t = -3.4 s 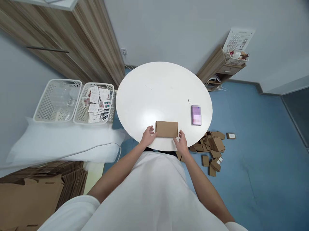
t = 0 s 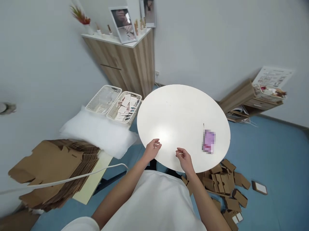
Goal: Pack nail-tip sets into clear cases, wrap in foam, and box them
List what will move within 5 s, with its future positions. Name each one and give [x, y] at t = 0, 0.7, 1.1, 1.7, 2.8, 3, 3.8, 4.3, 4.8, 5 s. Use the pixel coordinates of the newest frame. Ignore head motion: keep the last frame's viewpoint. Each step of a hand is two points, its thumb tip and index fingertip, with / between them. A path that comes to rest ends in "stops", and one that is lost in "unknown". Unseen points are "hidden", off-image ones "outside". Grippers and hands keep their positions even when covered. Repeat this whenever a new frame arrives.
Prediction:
white card of teal nail tips: hidden hidden [133, 112] [133, 112] [129, 114] [127, 113] [144, 122] [157, 127] [153, 123] [150, 121]
left hand: [161, 146]/[160, 141] [135, 143]/[132, 140] [124, 123]/[122, 120] [127, 112]/[129, 114] [123, 114]/[123, 113] [123, 114]/[124, 113] [137, 122]/[139, 121] [152, 127]/[150, 125] [149, 123]/[149, 119] [147, 124]/[146, 116]
right hand: [178, 153]/[177, 150] [151, 136]/[150, 135] [132, 120]/[132, 118] [133, 111]/[130, 109] unknown

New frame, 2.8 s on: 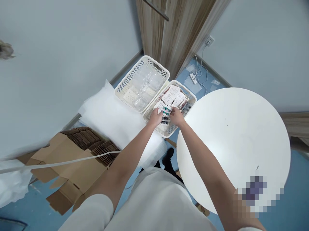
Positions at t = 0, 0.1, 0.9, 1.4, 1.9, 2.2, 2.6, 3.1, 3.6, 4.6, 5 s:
white card of teal nail tips: [167, 111] [166, 110] [197, 150] [211, 163] [205, 150] [197, 140] [191, 131] [191, 132] [192, 131] [194, 129] [194, 129]
left hand: [162, 113]/[161, 109] [162, 113]/[163, 111] [194, 155]/[192, 149] [210, 169]/[204, 159] [203, 153]/[200, 143] [195, 147]/[195, 132] [186, 135]/[191, 124] [186, 136]/[189, 124] [188, 137]/[187, 124] [187, 137]/[187, 125] [186, 150]/[186, 142]

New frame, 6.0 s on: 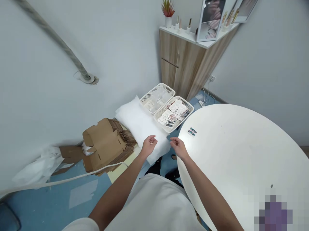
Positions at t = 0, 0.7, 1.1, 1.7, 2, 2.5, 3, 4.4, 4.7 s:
clear hinged plastic case: hidden [155, 108] [156, 108] [159, 107] [188, 133] [231, 204] [233, 211] [238, 209] [240, 213]
right hand: [171, 142]/[170, 139] [158, 108]/[158, 104] [157, 108]/[158, 107] [161, 109]/[159, 106] [186, 142]/[190, 135] [243, 218]/[243, 203] [249, 227]/[243, 218] [251, 224]/[250, 214] [254, 230]/[250, 218]

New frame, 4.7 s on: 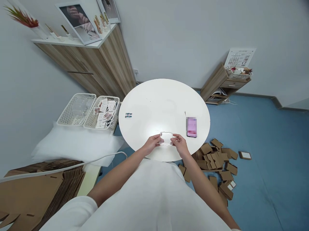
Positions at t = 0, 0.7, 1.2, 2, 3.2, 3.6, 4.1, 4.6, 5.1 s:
left hand: [161, 138]/[163, 136] [164, 151]/[164, 133] [163, 151]/[163, 133] [164, 151]/[165, 135] [165, 148]/[164, 130] [166, 147]/[164, 129] [167, 147]/[166, 131] [165, 143]/[164, 130] [164, 141]/[163, 138]
right hand: [172, 139]/[172, 136] [173, 141]/[174, 137] [170, 150]/[167, 140] [170, 151]/[169, 141] [168, 147]/[169, 137] [169, 147]/[170, 137] [170, 146]/[171, 137] [171, 146]/[171, 137] [175, 135]/[173, 133]

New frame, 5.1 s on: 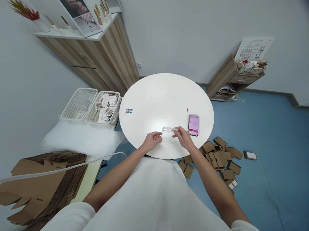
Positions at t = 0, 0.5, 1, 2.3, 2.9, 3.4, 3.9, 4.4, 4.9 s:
clear hinged plastic case: [168, 134] [168, 134] [162, 134] [164, 126] stops
left hand: [162, 139]/[162, 135] [164, 141]/[163, 137] [158, 139]/[158, 136] [158, 138]/[156, 130] [158, 139]/[156, 131] [132, 128]/[131, 123] [125, 117]/[125, 109] [126, 116]/[129, 109] [127, 117]/[129, 109]
right hand: [175, 132]/[173, 130] [176, 129]/[172, 130] [168, 143]/[168, 136] [168, 140]/[169, 132] [168, 140]/[169, 132] [156, 131]/[154, 127] [136, 118]/[136, 113] [133, 116]/[134, 109] [133, 117]/[134, 110]

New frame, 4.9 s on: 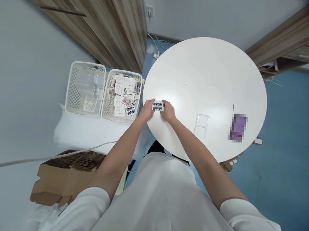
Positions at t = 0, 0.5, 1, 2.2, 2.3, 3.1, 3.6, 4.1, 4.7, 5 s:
white card of teal nail tips: [158, 107] [181, 120] [203, 140] [200, 132] [200, 132] [200, 133] [202, 135] [212, 146] [216, 149] [217, 148]
clear hinged plastic case: [201, 126] [201, 126] [201, 126] [201, 126] [201, 126] [201, 126] [203, 130] [213, 140] [217, 142] [217, 144]
left hand: [154, 111]/[155, 100] [175, 126]/[177, 111] [197, 145]/[201, 132] [194, 137]/[197, 126] [194, 137]/[196, 126] [195, 135]/[190, 126] [199, 138]/[199, 132] [209, 145]/[203, 140] [214, 150]/[208, 145] [212, 148]/[207, 142]
right hand: [162, 111]/[162, 101] [184, 126]/[186, 113] [205, 146]/[207, 133] [201, 138]/[203, 128] [201, 138]/[203, 128] [208, 139]/[208, 127] [207, 139]/[206, 129] [220, 150]/[218, 139] [226, 139]/[221, 133] [232, 143]/[225, 137]

